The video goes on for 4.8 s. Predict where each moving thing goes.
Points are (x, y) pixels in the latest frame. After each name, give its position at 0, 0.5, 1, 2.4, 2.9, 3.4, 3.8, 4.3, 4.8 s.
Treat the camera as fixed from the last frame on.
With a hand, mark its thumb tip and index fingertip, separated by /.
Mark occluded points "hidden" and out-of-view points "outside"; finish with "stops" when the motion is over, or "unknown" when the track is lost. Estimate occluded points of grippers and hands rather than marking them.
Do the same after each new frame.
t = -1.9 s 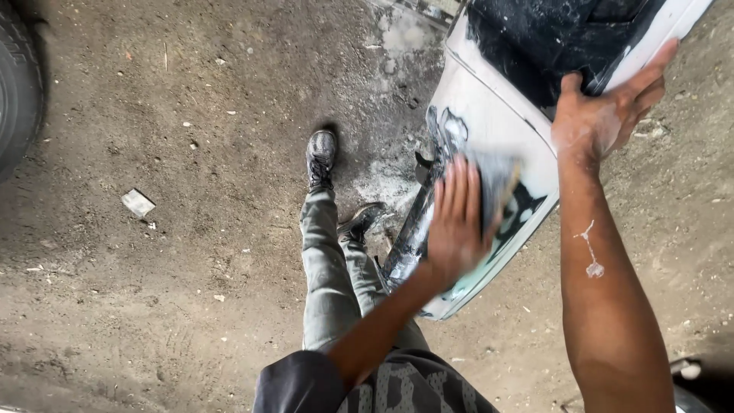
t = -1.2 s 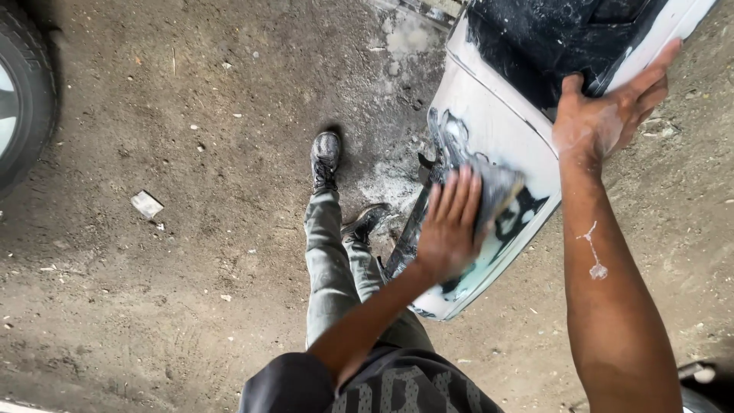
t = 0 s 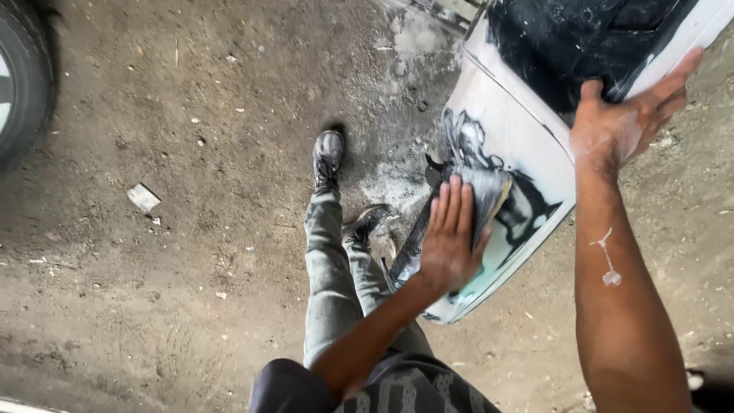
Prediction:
gray sandpaper sanding block: (483, 203) (467, 138) (488, 137) (522, 113) (530, 78) (487, 49) (500, 51) (518, 54) (506, 91)
left hand: (492, 203)/(458, 161) (487, 182)/(450, 141) (499, 158)/(461, 113) (537, 122)/(520, 73) (542, 95)/(527, 46) (477, 70)/(534, 40) (475, 101)/(526, 55) (491, 94)/(541, 53) (482, 113)/(541, 66)
right hand: (598, 89)/(704, 55) (599, 97)/(695, 63) (599, 94)/(704, 57) (615, 95)/outside (608, 104)/(725, 62) (609, 109)/(720, 70) (608, 107)/(720, 69) (604, 108)/(715, 73) (601, 112)/(711, 76)

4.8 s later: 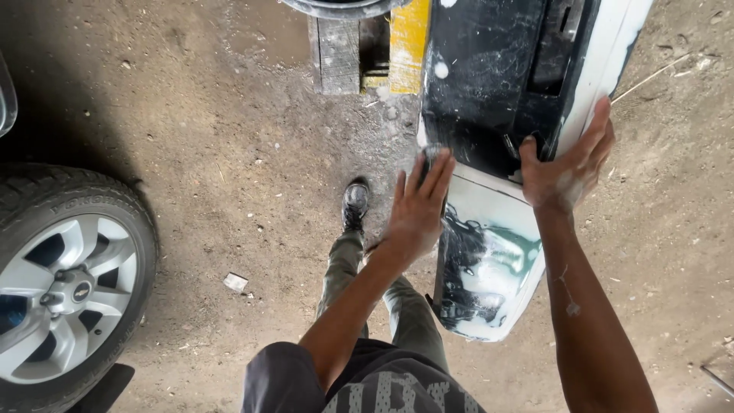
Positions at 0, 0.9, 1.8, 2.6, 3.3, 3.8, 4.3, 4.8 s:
gray sandpaper sanding block: (431, 168) (438, 173) (443, 180) (427, 172) (441, 211) (441, 133) (451, 134) (495, 174)
left hand: (420, 187)/(451, 141) (428, 198)/(454, 141) (446, 201)/(455, 151) (447, 178)/(413, 150) (460, 199)/(426, 167) (476, 162)/(453, 119) (484, 173)/(472, 130) (489, 151)/(494, 150)
right hand: (532, 146)/(606, 102) (529, 143)/(606, 97) (528, 142)/(602, 98) (537, 149)/(604, 101) (532, 142)/(604, 94) (546, 120)/(597, 97) (546, 123)/(595, 100) (556, 162)/(608, 144)

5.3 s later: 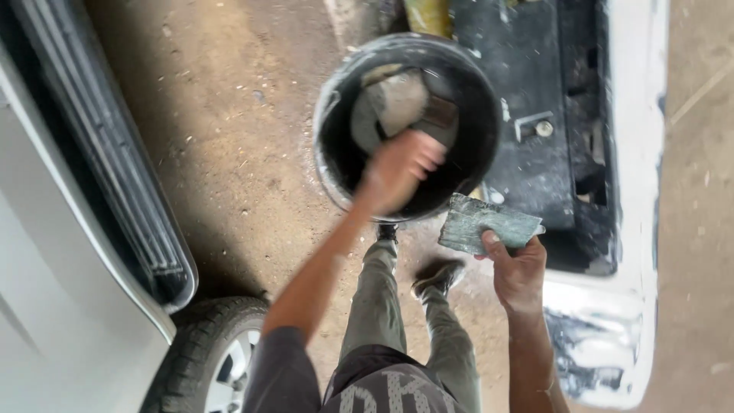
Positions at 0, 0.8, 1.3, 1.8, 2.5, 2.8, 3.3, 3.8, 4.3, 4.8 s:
gray sandpaper sanding block: (489, 227) (555, 321) (589, 290) (556, 305) (570, 305) (610, 290) (555, 303) (617, 279) (583, 296) (613, 334)
left hand: (426, 157)/(435, 155) (353, 150)/(357, 163) (648, 254)/(630, 241) (675, 203)/(688, 145) (635, 246)/(644, 165) (628, 248)/(640, 165) (624, 242)/(641, 164) (632, 246)/(641, 167) (632, 251)/(641, 172) (619, 241)/(629, 162)
right hand: (492, 235)/(494, 225) (542, 331)/(537, 334) (579, 289)/(625, 285) (542, 294)/(591, 303) (572, 291)/(612, 302) (586, 282)/(623, 289) (555, 289)/(592, 296) (592, 272)/(633, 280) (582, 283)/(616, 285) (606, 315)/(637, 324)

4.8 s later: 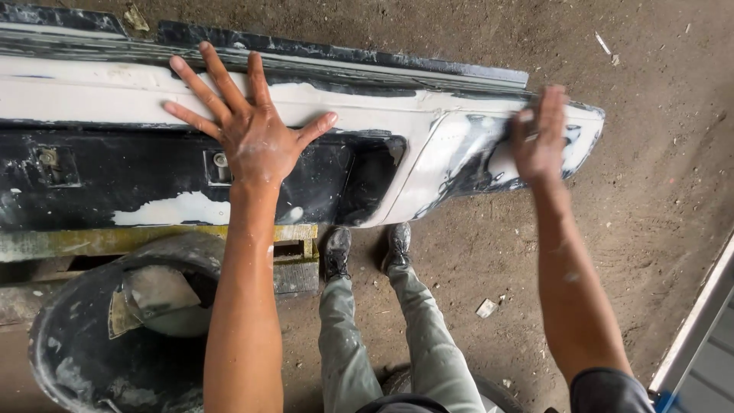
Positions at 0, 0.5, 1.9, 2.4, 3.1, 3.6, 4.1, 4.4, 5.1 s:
gray sandpaper sanding block: (530, 126) (537, 133) (590, 138) (564, 140) (513, 149) (561, 119) (560, 133) (564, 104) (568, 109)
left hand: (336, 118)/(255, 58) (335, 119)/(256, 59) (306, 121)/(232, 67) (341, 100)/(318, 95) (343, 98)/(324, 91) (341, 95)/(321, 88) stops
right hand: (503, 119)/(537, 90) (499, 126)/(526, 93) (557, 129)/(587, 95) (539, 138)/(575, 108) (503, 160)/(540, 128) (524, 136)/(555, 102) (534, 148)/(559, 134) (535, 135)/(574, 107) (543, 129)/(577, 106)

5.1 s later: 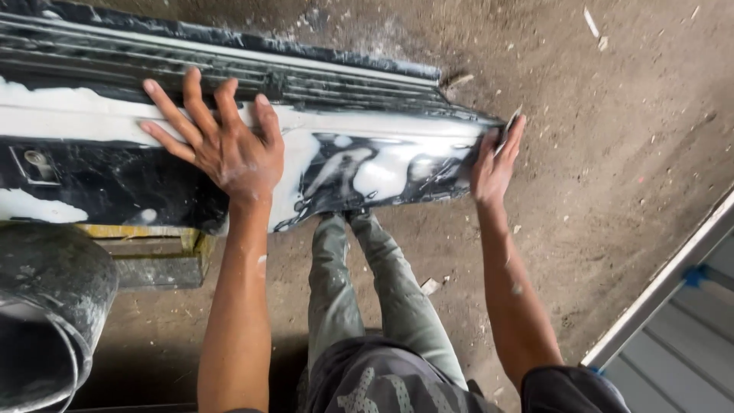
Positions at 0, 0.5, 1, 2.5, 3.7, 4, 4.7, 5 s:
gray sandpaper sanding block: (506, 133) (487, 178) (504, 188) (473, 149) (378, 191) (352, 193) (435, 209) (344, 170)
left hand: (256, 103)/(239, 92) (244, 101)/(224, 88) (236, 114)/(218, 102) (245, 131)/(185, 116) (252, 137)/(197, 120) (247, 140)/(193, 122) (241, 137)/(196, 112) (248, 136)/(204, 112)
right hand: (480, 151)/(516, 130) (481, 171)/(506, 155) (499, 179)/(484, 168) (486, 153)/(464, 142) (359, 206)/(360, 171) (345, 194)/(356, 166) (418, 200)/(416, 179) (345, 188)/(333, 158)

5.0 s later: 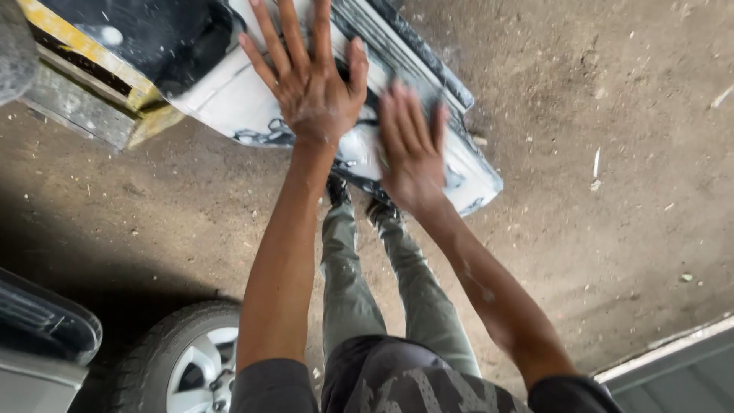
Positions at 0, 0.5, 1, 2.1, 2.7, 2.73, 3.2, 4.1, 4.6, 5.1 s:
gray sandpaper sanding block: (407, 126) (463, 158) (489, 181) (521, 217) (516, 221) (517, 222) (508, 229) (498, 232) stops
left hand: (354, 38)/outside (357, 38)/outside (358, 36)/outside (503, 192)/(519, 166) (448, 167)/(421, 113) (438, 158)/(407, 105) (417, 130)/(354, 105) (422, 173)/(367, 149) (414, 188)/(371, 160) (398, 158)/(346, 132)
right hand: (395, 146)/(407, 109) (423, 168)/(435, 133) (442, 176)/(475, 149) (539, 212)/(536, 191) (536, 216)/(534, 199) (536, 216)/(533, 200) (525, 224)/(520, 208) (509, 226)/(504, 212) (505, 224)/(500, 211) (512, 227)/(509, 212)

